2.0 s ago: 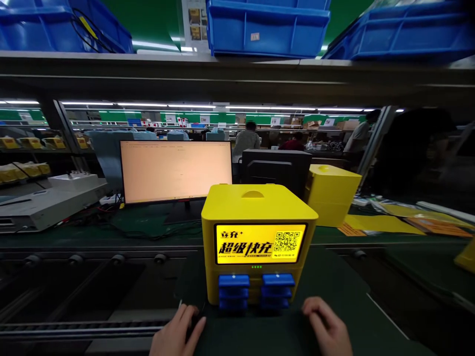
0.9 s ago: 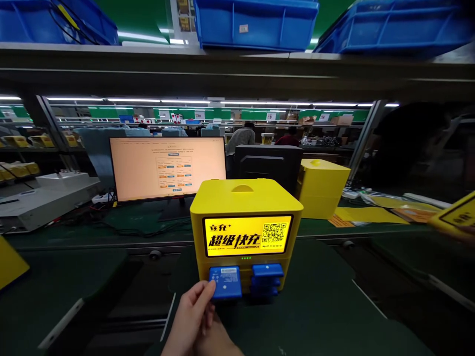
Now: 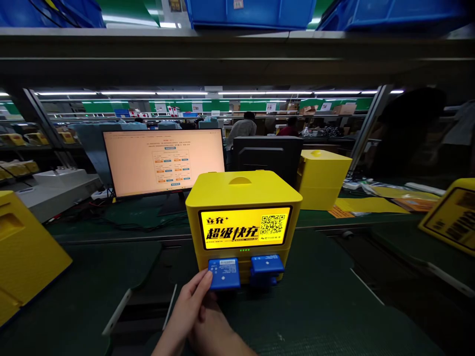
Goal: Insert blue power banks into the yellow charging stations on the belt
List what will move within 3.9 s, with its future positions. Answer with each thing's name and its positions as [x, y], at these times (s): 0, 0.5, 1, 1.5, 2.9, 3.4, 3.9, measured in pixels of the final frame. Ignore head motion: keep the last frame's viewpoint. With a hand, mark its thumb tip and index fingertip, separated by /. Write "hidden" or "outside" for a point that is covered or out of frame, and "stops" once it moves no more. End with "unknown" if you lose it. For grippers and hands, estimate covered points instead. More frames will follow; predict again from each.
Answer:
yellow charging station: [25, 255] [25, 255] [25, 255] [25, 255] [25, 255] outside outside
left hand: [214, 273]/[216, 275] [213, 285]/[211, 279] [212, 285]/[218, 281] [214, 285]/[221, 283] [157, 322]/[149, 342] outside outside
right hand: [180, 326]/[178, 296] [181, 318]/[175, 295] [182, 322]/[178, 302] [183, 324]/[177, 303] [187, 324]/[174, 316] unknown

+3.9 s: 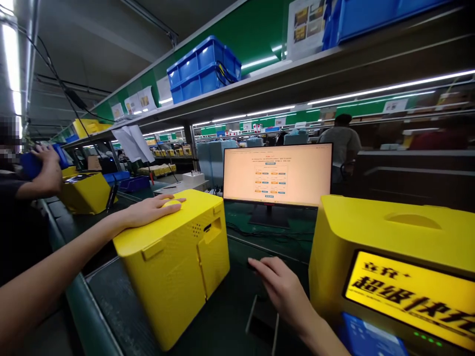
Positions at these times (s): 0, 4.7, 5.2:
yellow charging station: [177, 259] [220, 231] [220, 231]
blue power bank: [371, 338] hidden [187, 305]
blue power bank: outside outside [306, 342]

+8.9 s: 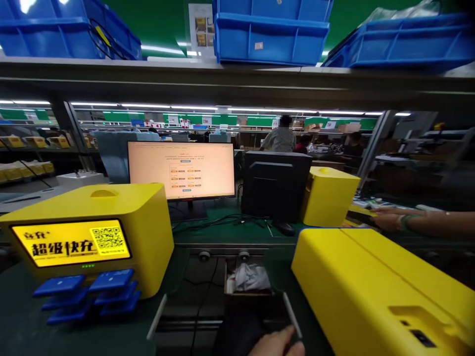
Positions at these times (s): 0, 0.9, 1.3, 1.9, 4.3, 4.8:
yellow charging station: [96, 247] [96, 247] [289, 247] [259, 243] [258, 243] [255, 244]
black computer mouse: [284, 227] [284, 227] hidden hidden [314, 261] [315, 281]

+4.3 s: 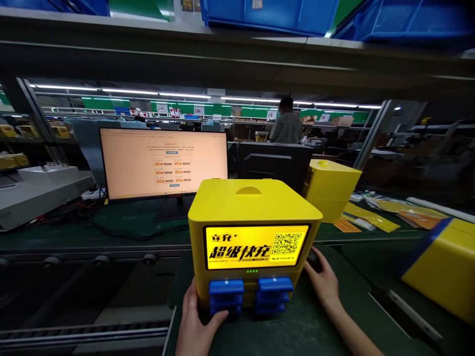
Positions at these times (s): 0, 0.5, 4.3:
black computer mouse: [314, 261] [313, 280] [313, 280]
left hand: [218, 304]/[196, 279] [225, 307]/[193, 275] [191, 316]/[197, 289]
right hand: [305, 262]/[312, 251] [275, 304]/[287, 273] unknown

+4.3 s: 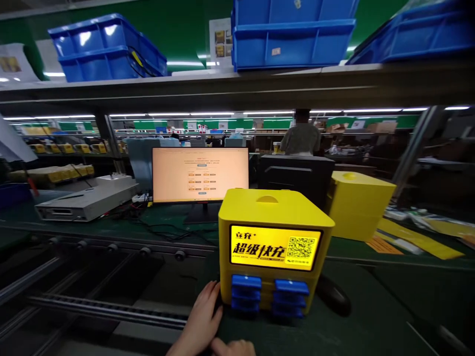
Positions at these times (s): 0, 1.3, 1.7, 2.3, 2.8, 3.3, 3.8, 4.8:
left hand: [216, 305]/[221, 284] [233, 318]/[230, 323] [235, 322]/[230, 329] unknown

